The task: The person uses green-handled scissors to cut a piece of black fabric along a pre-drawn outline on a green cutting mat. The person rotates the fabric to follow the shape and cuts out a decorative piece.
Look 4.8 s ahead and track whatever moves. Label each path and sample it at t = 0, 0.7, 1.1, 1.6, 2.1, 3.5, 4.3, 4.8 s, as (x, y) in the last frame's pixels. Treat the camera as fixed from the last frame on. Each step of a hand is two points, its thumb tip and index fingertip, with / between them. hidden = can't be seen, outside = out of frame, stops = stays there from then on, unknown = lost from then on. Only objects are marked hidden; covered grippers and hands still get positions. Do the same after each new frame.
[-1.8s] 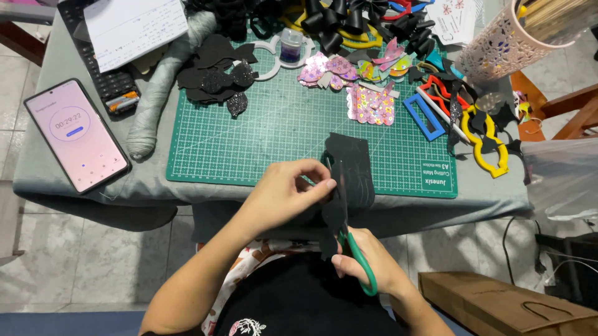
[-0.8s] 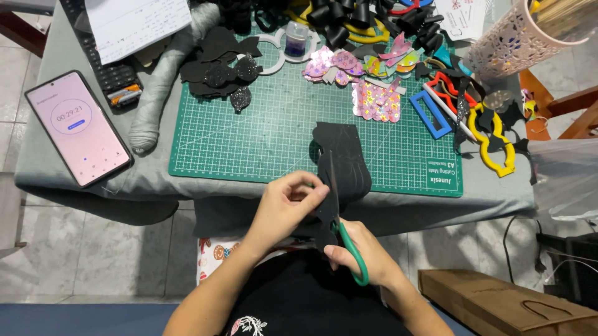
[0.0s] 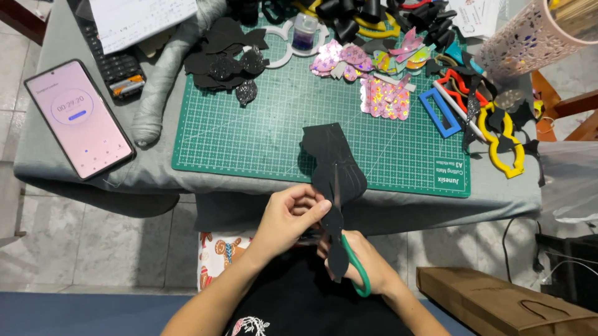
green-handled scissors: (340, 233) (344, 238) (351, 237) (355, 234) (358, 235) (356, 228) (354, 225) (359, 222)
black fabric sheet with drawn outlines: (335, 165) (339, 170) (342, 164) (343, 158) (347, 155) (341, 152) (352, 153) (352, 153)
left hand: (329, 204)/(323, 207) (331, 210)/(325, 212) (335, 189)/(333, 194) (336, 190)/(334, 195) (338, 191)/(341, 191) (344, 197)/(326, 206) (344, 189)/(339, 202) (345, 189)/(325, 205)
right hand: (323, 258)/(335, 258) (328, 259)/(335, 263) (333, 262)/(343, 258) (333, 261)/(345, 257) (334, 259)/(344, 252) (334, 256)/(335, 250) (331, 249)/(339, 250) (338, 251)/(344, 245)

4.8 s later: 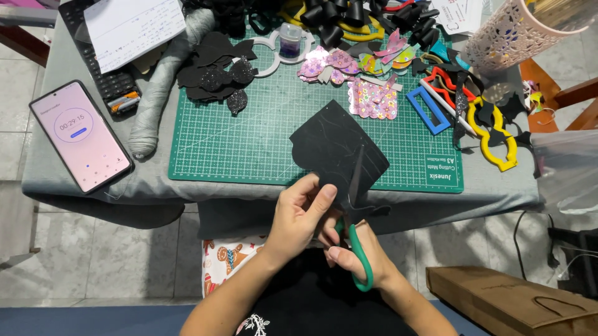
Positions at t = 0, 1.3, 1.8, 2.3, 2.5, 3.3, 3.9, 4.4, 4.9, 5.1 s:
black fabric sheet with drawn outlines: (338, 155) (349, 153) (352, 161) (361, 167) (361, 168) (371, 176) (376, 183) (381, 186) (376, 183) (371, 183)
left hand: (334, 190)/(316, 207) (338, 190)/(322, 210) (338, 193)/(316, 211) (339, 193)/(323, 212) (338, 194)/(319, 211) (340, 197)/(331, 210) (338, 201)/(330, 212) (338, 202)/(323, 216) (338, 192)/(334, 202) (340, 194)/(336, 204)
right hand: (329, 251)/(336, 245) (330, 249)/(337, 246) (338, 257)/(340, 249) (339, 256)/(335, 244) (341, 256)/(338, 245) (345, 256)/(338, 243) (349, 258)/(336, 233) (350, 257)/(345, 240) (348, 253)/(341, 243) (345, 258)/(346, 250)

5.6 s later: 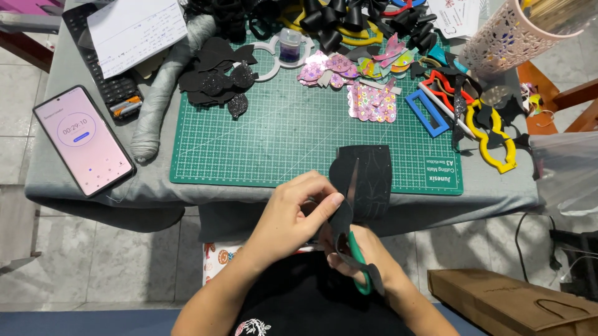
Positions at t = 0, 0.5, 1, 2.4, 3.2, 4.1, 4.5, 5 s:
green-handled scissors: (349, 227) (348, 226) (350, 225) (355, 224) (357, 221) stops
left hand: (339, 197)/(334, 208) (342, 196)/(336, 208) (338, 173)/(334, 177) (340, 191)/(332, 197) (342, 192)/(334, 199) (339, 189)/(332, 201) (340, 184)/(328, 202) (346, 186)/(329, 205)
right hand: (328, 254)/(334, 251) (327, 249)/(335, 248) (326, 245)/(335, 250) (331, 251)/(332, 244) (335, 248)/(337, 243) (339, 248)/(347, 244) stops

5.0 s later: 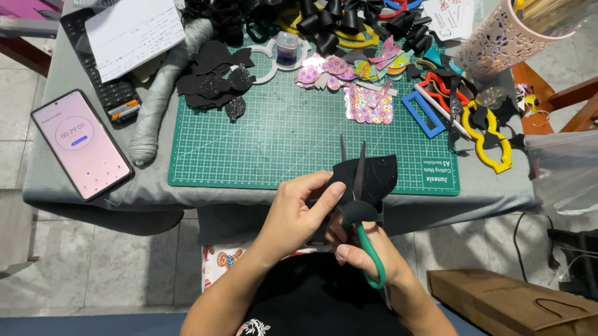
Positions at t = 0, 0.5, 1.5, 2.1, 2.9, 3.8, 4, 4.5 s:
black fabric sheet with drawn outlines: (367, 182) (352, 168) (372, 181) (373, 187) (371, 199) (368, 201) (366, 200) (370, 192)
left hand: (342, 187)/(326, 205) (328, 171)/(327, 176) (341, 180)/(332, 193) (340, 183)/(330, 198) (341, 193)/(330, 208) (343, 191)/(337, 205) (340, 184)/(337, 199) (342, 185)/(335, 201)
right hand: (338, 249)/(343, 244) (333, 258)/(339, 250) (339, 250)/(345, 242) (341, 251)/(349, 249) (347, 255)/(354, 250) (348, 254)/(358, 256) (347, 252)/(354, 254) (325, 247)/(331, 247)

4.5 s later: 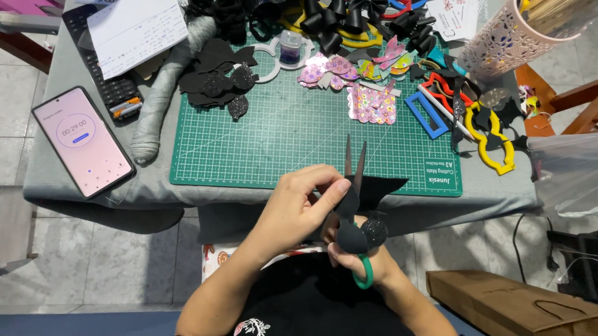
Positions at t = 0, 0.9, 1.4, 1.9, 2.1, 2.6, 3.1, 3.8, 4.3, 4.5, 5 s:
green-handled scissors: (353, 213) (365, 165) (372, 140) (374, 131) (375, 134) (381, 133) (445, 104) (430, 82) (393, 203) (380, 191) (374, 187)
black fabric sheet with drawn outlines: (374, 191) (385, 150) (376, 131) (337, 137) (336, 139) (340, 139) (357, 116) (349, 121) stops
black glitter bow cutout: hidden hidden hidden hidden hidden hidden hidden (324, 179) (314, 188) stops
left hand: (347, 184)/(339, 200) (352, 137)/(354, 143) (348, 99)/(352, 100) (346, 96)/(343, 106) (347, 99)/(342, 110) (343, 102)/(343, 108) (351, 129)/(351, 121) (337, 180)/(351, 159) (329, 171)/(346, 149) (331, 176)/(350, 153) (334, 179)/(353, 156)
right hand: (328, 246)/(333, 245) (335, 206)/(340, 209) (348, 190)/(354, 185) (361, 171)/(367, 165) (364, 171)/(371, 166) (366, 168)/(378, 169) (390, 134)/(389, 126) (388, 115)/(393, 122) (397, 240)/(405, 219) (385, 229)/(395, 210) (380, 226)/(388, 207)

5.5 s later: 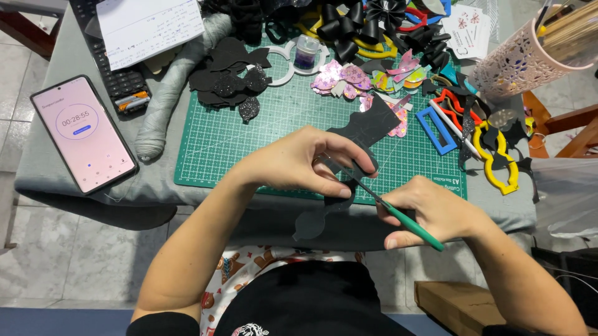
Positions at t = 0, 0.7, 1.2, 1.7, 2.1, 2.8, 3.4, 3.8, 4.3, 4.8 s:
green-handled scissors: (383, 203) (429, 210) (449, 205) (456, 218) (432, 205) (422, 171) (376, 208) (349, 244) stops
black fabric sheet with drawn outlines: (364, 131) (341, 148) (341, 148) (352, 138) (355, 137) (364, 142) (320, 176) (321, 174) (323, 176) (325, 178)
black glitter bow cutout: (324, 203) (243, 78) (241, 66) stops
left hand: (350, 195)/(369, 175) (218, 92)/(230, 94) (200, 42)/(214, 45) (342, 168)/(306, 128) (339, 176)/(333, 144) (356, 164)/(356, 135) (331, 202)/(292, 210) (337, 200)/(300, 211) (339, 204)/(302, 214) (340, 206)/(296, 215)
right hand: (384, 245)/(400, 225) (409, 244)/(426, 230) (422, 240)/(439, 231) (418, 241)/(430, 242) (391, 227)/(407, 228) (380, 187)/(377, 181) (347, 232)/(352, 234) (339, 279)/(340, 269) (337, 277)/(342, 269) (338, 278)/(345, 272)

